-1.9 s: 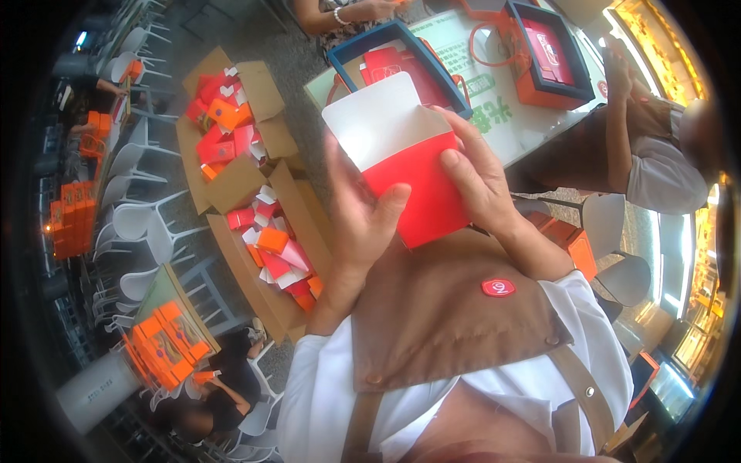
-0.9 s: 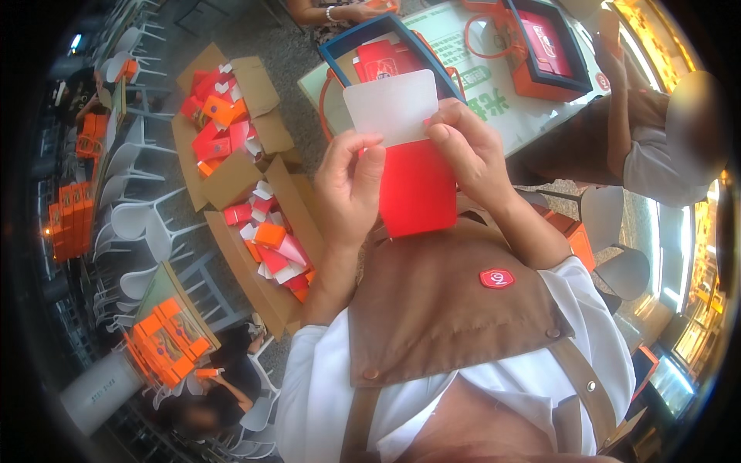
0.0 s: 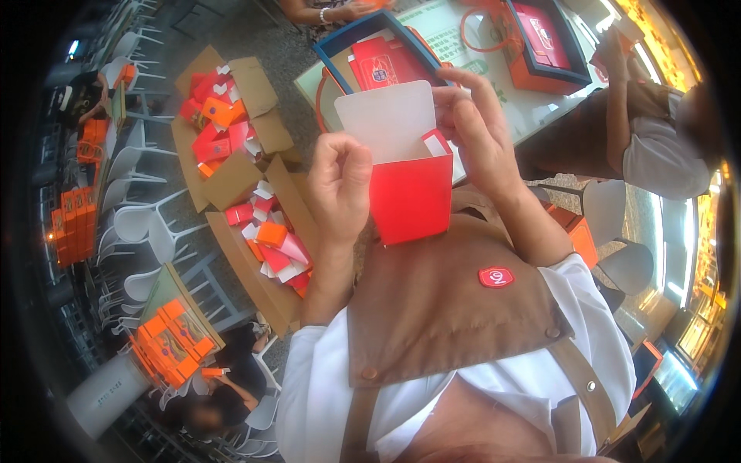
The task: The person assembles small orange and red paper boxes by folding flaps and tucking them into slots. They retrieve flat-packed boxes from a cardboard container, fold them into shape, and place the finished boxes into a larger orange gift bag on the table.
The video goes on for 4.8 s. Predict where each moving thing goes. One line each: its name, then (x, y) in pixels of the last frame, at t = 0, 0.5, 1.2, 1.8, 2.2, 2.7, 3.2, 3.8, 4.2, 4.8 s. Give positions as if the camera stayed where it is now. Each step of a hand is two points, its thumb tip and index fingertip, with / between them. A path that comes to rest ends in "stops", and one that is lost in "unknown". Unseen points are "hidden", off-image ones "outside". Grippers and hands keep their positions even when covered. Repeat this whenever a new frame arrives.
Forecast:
small red paper box: (408, 179) (413, 186) (442, 194) (443, 191) (437, 165) (414, 187) (415, 183) (428, 170) (416, 184) (451, 187)
left hand: (361, 152)/(361, 157) (369, 120)/(369, 94) (414, 123)/(427, 111) (422, 119)/(432, 100) (421, 175)/(412, 121) (401, 191)/(387, 139) (406, 187)/(387, 133) (415, 173)/(386, 111) (381, 166)/(370, 107) (425, 157)/(424, 107)
right hand: (449, 103)/(438, 87) (424, 97)/(417, 89) (472, 121)/(466, 118) (476, 129)/(469, 121) (483, 106)/(475, 97) (452, 135)/(437, 128) (448, 146)/(434, 138) (451, 145)/(437, 139) (441, 139)/(434, 135) (478, 161)/(476, 152)

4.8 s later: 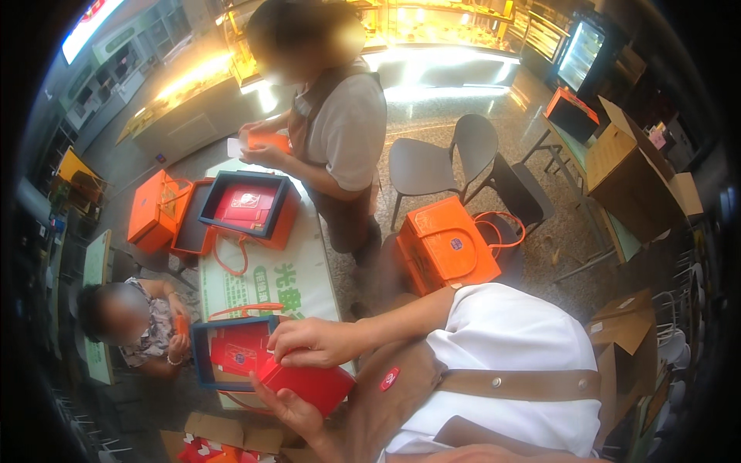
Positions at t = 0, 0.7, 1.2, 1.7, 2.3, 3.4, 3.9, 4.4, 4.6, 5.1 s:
small red paper box: (308, 384) (301, 398) (309, 375) (309, 363) (306, 366) (280, 383) (331, 435) outside outside outside
left hand: (279, 396)/(253, 372) (290, 408)/(260, 391) (275, 387)/(253, 366) (272, 372)/(260, 349) (269, 374)/(258, 352) (288, 402)/(279, 389) (334, 445)/(332, 439) outside (347, 461)/(353, 457) (290, 381)/(277, 387)
right hand: (289, 365)/(285, 361) (300, 346)/(298, 347) (297, 352)/(286, 348) (299, 337)/(292, 335) (294, 341)/(280, 328) (296, 372)/(273, 352) (341, 400)/(327, 398) (337, 392)/(326, 390) (293, 373)/(289, 366) (264, 349)/(270, 342)

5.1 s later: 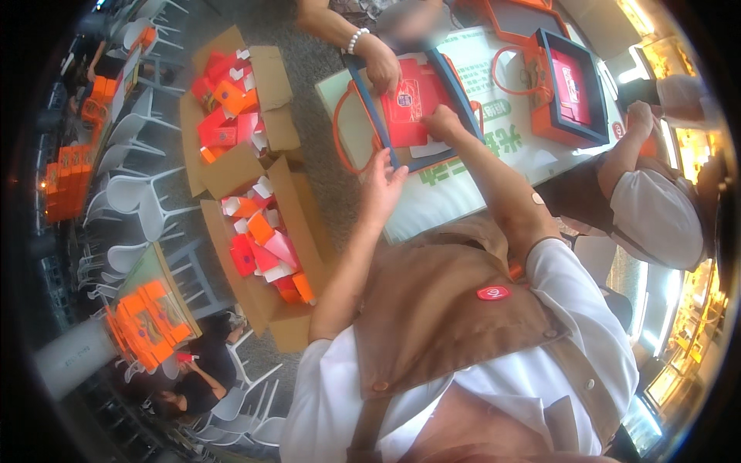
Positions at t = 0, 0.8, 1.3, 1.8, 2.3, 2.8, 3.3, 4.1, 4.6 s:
larger red paper box: hidden (407, 106) (402, 103) (414, 83) (414, 112) (412, 119) (408, 126) (405, 127) (414, 153)
left hand: (404, 169)/(386, 150) (402, 175)/(388, 158) (408, 157)/(397, 144) (396, 146)/(383, 132) (378, 143)/(383, 135) (361, 178)/(378, 157) (355, 188)/(377, 158) (360, 173)/(363, 167) (359, 179)/(356, 170)
right hand: (421, 121)/(429, 126) (437, 122)/(444, 120) (422, 113)/(431, 113) (441, 111)/(441, 110) (452, 144)/(450, 138) (462, 138)/(456, 125) (452, 161)/(457, 132) (495, 138)/(511, 107) (454, 150)/(456, 137)

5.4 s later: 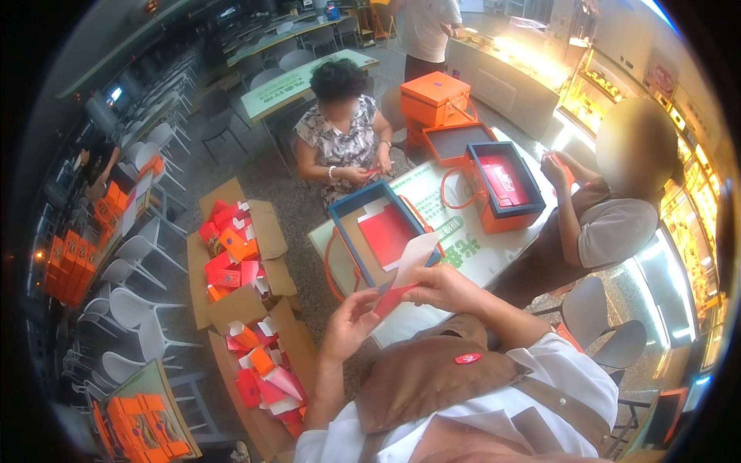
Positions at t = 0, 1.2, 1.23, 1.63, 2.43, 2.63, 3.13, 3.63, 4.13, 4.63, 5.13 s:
larger red paper box: (399, 284) (396, 332) (395, 332) (405, 342) (405, 335) (404, 330) (399, 307) (388, 277) (369, 279) (382, 272) (404, 258)
left hand: (377, 315)/(376, 293) (362, 314)/(396, 291) (360, 316)/(395, 292) (389, 345)/(396, 303) (404, 369)/(404, 296) (409, 366)/(404, 293) (385, 310)/(387, 279) (382, 306)/(382, 289) (355, 289)/(352, 273) (381, 303)/(373, 285) (387, 299)/(374, 280)
right hand: (409, 297)/(405, 290) (429, 342)/(414, 336) (430, 343)/(414, 336) (440, 352)/(415, 345) (438, 336)/(441, 326) (439, 327)/(442, 316) (421, 288)/(438, 233) (411, 271)/(411, 255) (399, 280)/(393, 273) (419, 256)/(411, 265) (434, 247)/(428, 243)

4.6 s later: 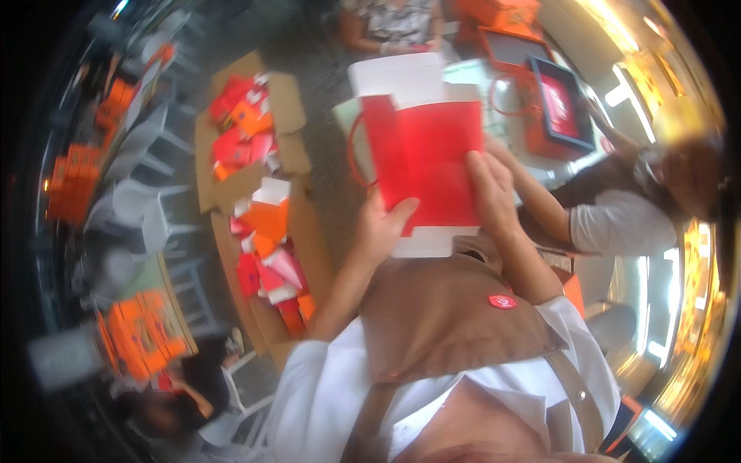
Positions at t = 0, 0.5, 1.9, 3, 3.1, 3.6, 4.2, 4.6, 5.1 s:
larger red paper box: (424, 162) (454, 152) (439, 187) (470, 204) (470, 202) (457, 197) (457, 203) (455, 199) (463, 203)
left hand: (416, 198)/(410, 175) (425, 196)/(413, 169) (412, 171)/(371, 132) (440, 146)/(440, 141) (439, 144)/(438, 142) (420, 142)/(416, 152) (427, 154)/(411, 134) (427, 119)/(431, 102) (435, 127)/(444, 121)
right hand: (472, 155)/(459, 162) (491, 150)/(483, 143) (472, 164)/(473, 123) (511, 157)/(493, 161) (508, 155)/(491, 161) (485, 145)/(477, 159) (495, 127)/(492, 105) (486, 125)/(482, 110) (493, 119)/(482, 123)

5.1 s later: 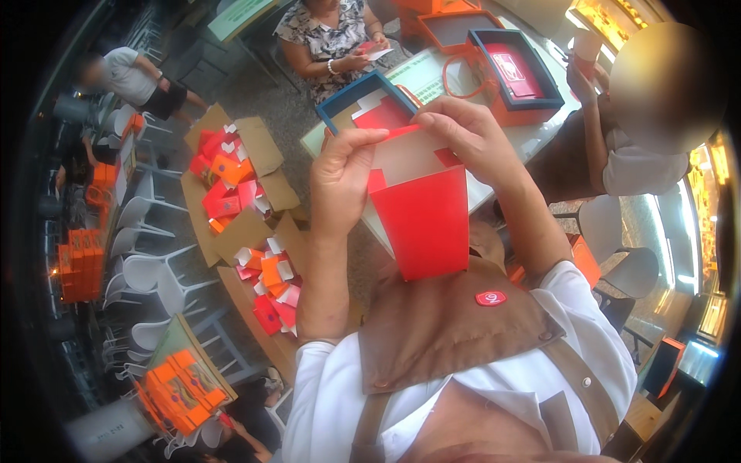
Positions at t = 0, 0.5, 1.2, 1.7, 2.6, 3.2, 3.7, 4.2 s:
larger red paper box: (423, 211) (428, 218) (413, 209) (410, 241) (415, 228) (422, 228) (398, 227) (374, 239)
left hand: (374, 145)/(381, 136) (403, 147)/(405, 149) (403, 213)/(386, 163) (400, 234)/(385, 183) (404, 218)/(392, 169) (406, 220)/(395, 163) (399, 220)/(382, 165) (378, 228)/(354, 178)
right hand: (427, 118)/(420, 125) (425, 148)/(431, 149) (451, 138)/(448, 133) (447, 178)/(433, 173) (446, 207)/(440, 175) (459, 175)/(433, 172) (440, 183)/(422, 174) (407, 181)/(391, 175)

